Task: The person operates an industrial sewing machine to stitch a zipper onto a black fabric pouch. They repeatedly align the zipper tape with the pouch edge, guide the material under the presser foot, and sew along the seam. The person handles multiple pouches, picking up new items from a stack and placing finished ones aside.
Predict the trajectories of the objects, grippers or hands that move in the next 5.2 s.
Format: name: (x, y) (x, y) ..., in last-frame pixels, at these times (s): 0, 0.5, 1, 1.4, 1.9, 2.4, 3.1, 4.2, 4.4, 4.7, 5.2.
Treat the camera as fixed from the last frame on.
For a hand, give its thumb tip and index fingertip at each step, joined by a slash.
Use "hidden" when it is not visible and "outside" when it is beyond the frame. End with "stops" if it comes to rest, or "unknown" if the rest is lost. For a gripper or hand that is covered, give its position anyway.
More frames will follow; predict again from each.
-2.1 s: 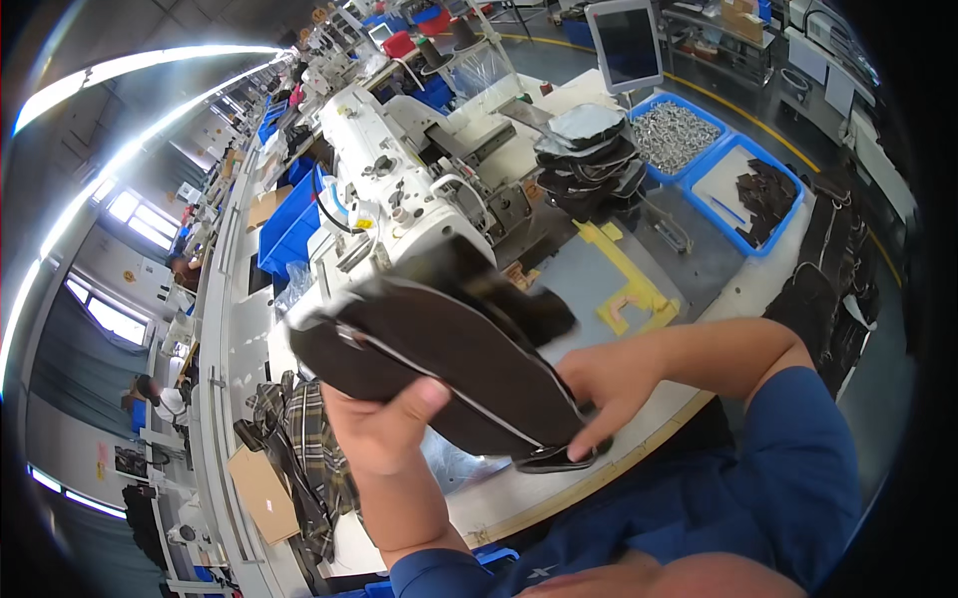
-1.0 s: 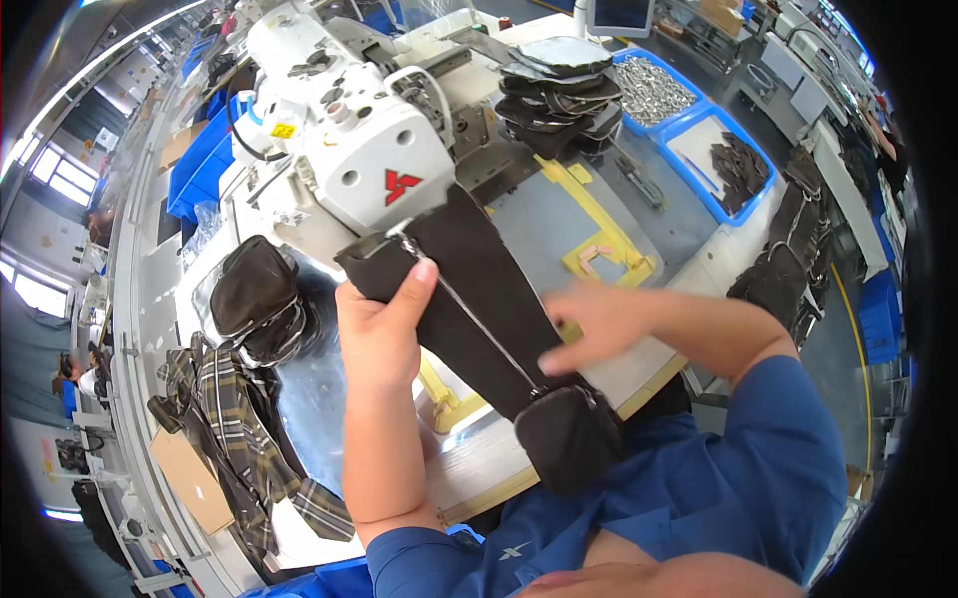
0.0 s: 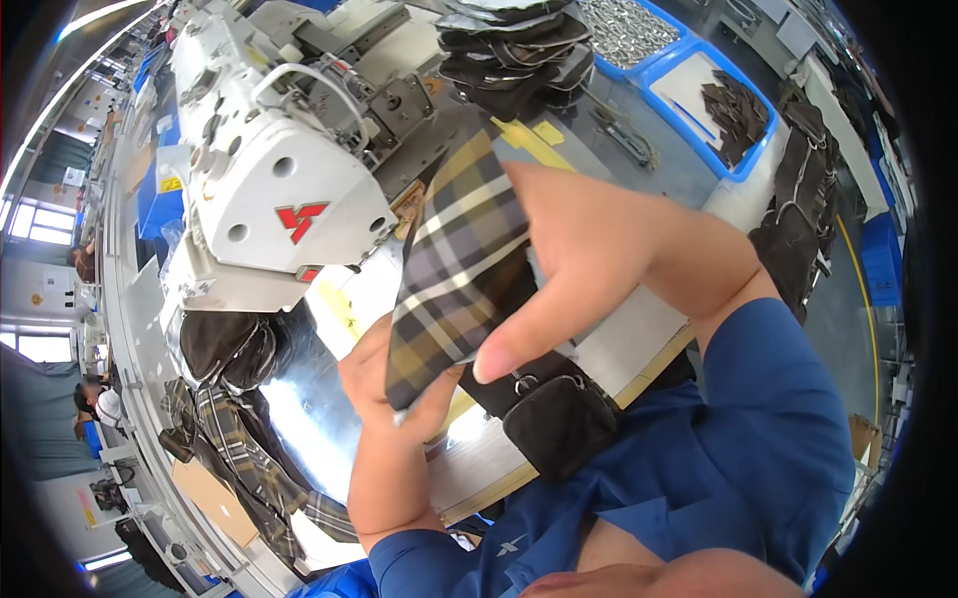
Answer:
long black zippered bag panel with plaid lining: (479, 314) (478, 327) (467, 333) (467, 327) (470, 342) (477, 368) (487, 401) (456, 394) (457, 394) (467, 402) (495, 373)
left hand: (452, 345)/(443, 319) (452, 345)/(392, 341) (451, 372)/(465, 362) (459, 371)/(470, 367) (444, 371)/(459, 365) (439, 406)/(451, 415) (452, 389)/(438, 404) (427, 419)/(422, 396) (441, 414)/(428, 401) (446, 399)/(439, 403) (457, 372)/(413, 334)
right hand: (483, 364)/(446, 291) (460, 346)/(445, 286) (459, 353)/(466, 303) (460, 348)/(451, 300) (428, 317)/(409, 267) (456, 322)/(454, 312) (472, 367)/(451, 359) (484, 395)/(483, 388) (489, 398)/(489, 389) (495, 397)/(501, 379) (461, 351)/(452, 323)

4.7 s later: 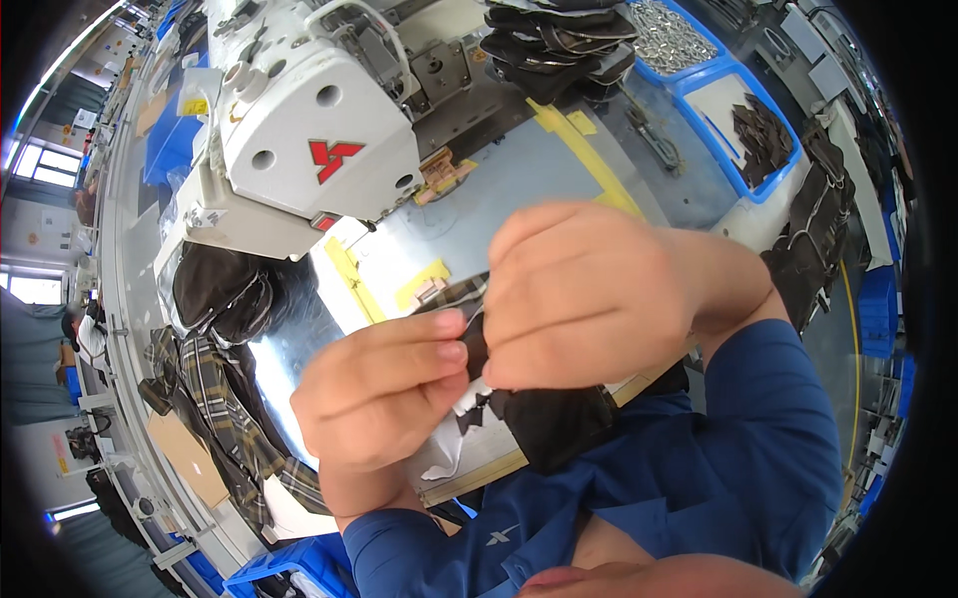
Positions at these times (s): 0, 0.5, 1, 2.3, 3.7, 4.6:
long black zippered bag panel with plaid lining: (486, 374) (517, 347) (516, 344) (524, 318) (514, 292) (519, 294)
left hand: (464, 368)/(455, 372) (474, 342)/(432, 297) (468, 319)/(449, 300) (456, 222)/(430, 210) (510, 302)/(465, 213) (511, 300)/(461, 214)
right hand: (518, 371)/(527, 352) (487, 319)/(481, 288) (484, 318)/(488, 292) (470, 198)/(491, 192) (492, 263)/(475, 224) (491, 252)/(475, 218)

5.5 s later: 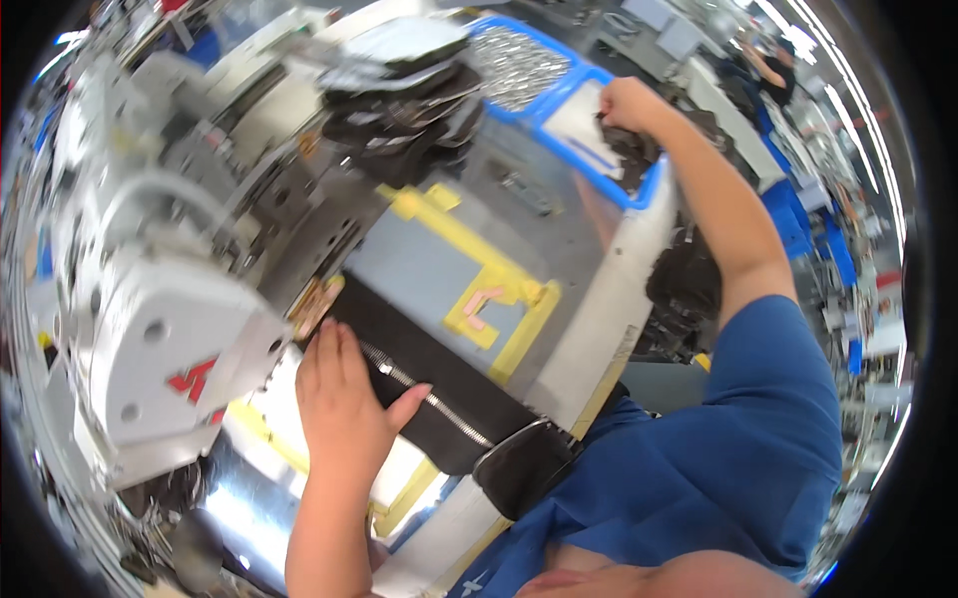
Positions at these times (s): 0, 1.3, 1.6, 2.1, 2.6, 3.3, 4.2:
long black zippered bag panel with plaid lining: (431, 398) (433, 396) (430, 395) (431, 398) (424, 404) (420, 416) (419, 413)
small dark fabric tab: (611, 129) (333, 333) (332, 332) (336, 328) (321, 338) hidden hidden
left hand: (413, 391)/(341, 329) (434, 399)/(387, 351) (432, 397)/(370, 348) (416, 395)/(351, 344) (402, 392)/(337, 345) (404, 404)/(332, 353) (401, 406)/(326, 350)
right hand: (609, 123)/(607, 113) (373, 331)/(351, 323) (372, 332)/(351, 325) (378, 333)/(368, 326) (371, 333)/(354, 327) (369, 345)/(337, 337) (376, 354)/(350, 343)

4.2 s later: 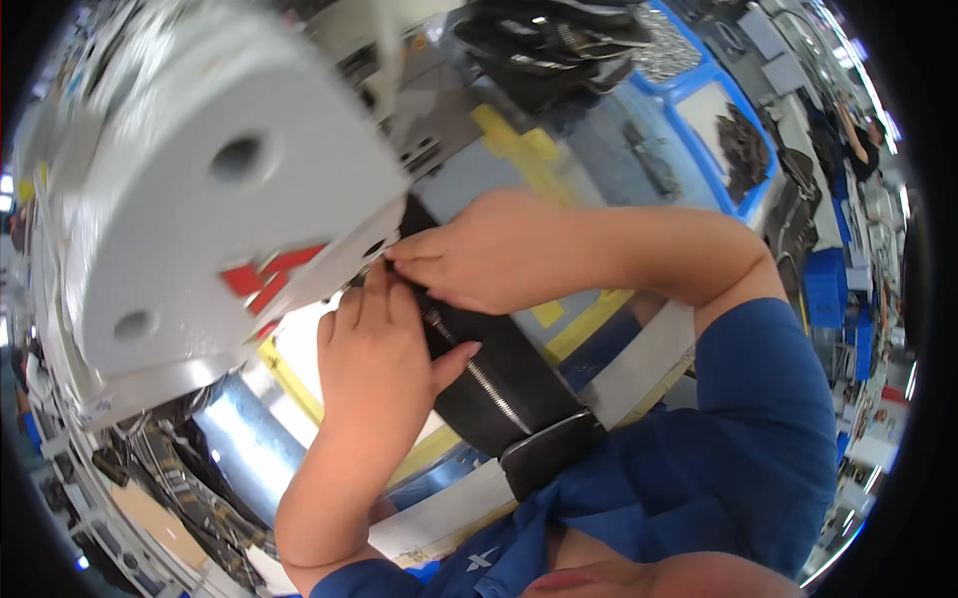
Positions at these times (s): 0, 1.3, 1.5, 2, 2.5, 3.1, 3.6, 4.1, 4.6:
long black zippered bag panel with plaid lining: (476, 366) (493, 347) (498, 348) (501, 352) (501, 355) (498, 351) (494, 347) (495, 351) (468, 368)
small dark fabric tab: hidden (419, 259) (419, 259) (420, 253) (414, 250) (416, 240) (411, 242) (409, 241) hidden
silver metal D-ring: hidden (676, 15) (522, 212) (429, 255) (424, 253) hidden hidden hidden hidden
left hand: (456, 354)/(389, 273) (476, 330)/(442, 282) (480, 329)/(443, 273) (484, 337)/(436, 264) (486, 347)/(430, 268) (474, 347)/(424, 263) (473, 343)/(422, 260) (462, 331)/(413, 264) (426, 317)/(382, 273)
right hand: (445, 291)/(416, 271) (679, 20)/(659, 9) (530, 176)/(509, 176) (440, 246)/(432, 236) (443, 248)/(434, 238) (461, 254)/(441, 236) (452, 261)/(443, 246) (450, 255)/(427, 237) (416, 260)/(404, 249)

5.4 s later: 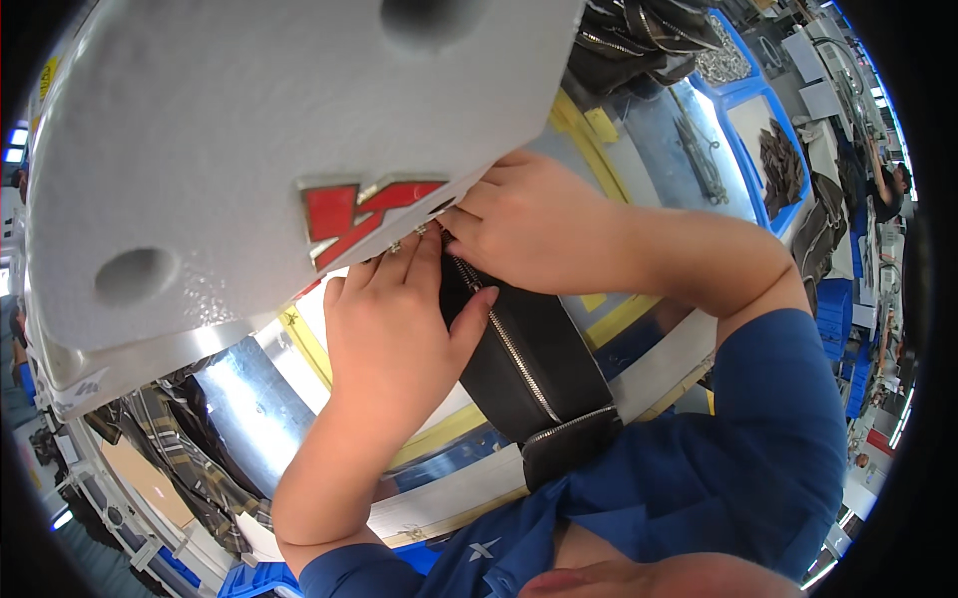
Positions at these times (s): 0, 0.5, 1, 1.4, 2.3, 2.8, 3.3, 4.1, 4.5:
left hand: (477, 304)/(425, 229) (504, 350)/(426, 238) (504, 361)/(425, 233) (501, 357)/(423, 229) (496, 347)/(422, 219) (505, 338)/(421, 216) (508, 352)/(418, 221) (496, 334)/(414, 223) (477, 345)/(425, 259)
right hand: (471, 251)/(460, 216) (482, 300)/(454, 219) (476, 297)/(453, 219) (474, 292)/(451, 214) (470, 296)/(450, 210) (640, 364)/(599, 271) (718, 340)/(697, 279) outside outside

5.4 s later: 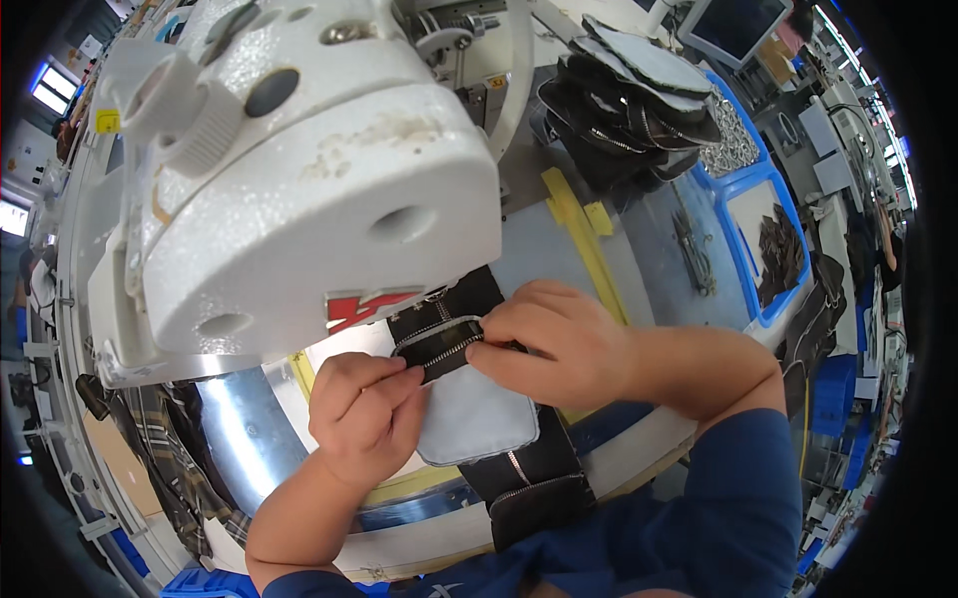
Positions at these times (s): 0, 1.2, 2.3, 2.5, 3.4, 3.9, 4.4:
small black zipper pouch with gray backing: (473, 396) (482, 409) (485, 418) (484, 420) (450, 352) (432, 351) (426, 353)
left hand: (413, 377)/(410, 373) (435, 384)/(427, 368) (440, 386)/(434, 373) (440, 382)/(434, 369) (383, 302)/(372, 283) (374, 295)/(364, 280) (373, 294)/(360, 274)
right hand: (501, 365)/(484, 354) (488, 370)/(477, 370) (474, 374)/(468, 364) (471, 368)/(470, 359) (451, 274)/(463, 264) (436, 271)/(456, 265) (438, 269)/(455, 258)

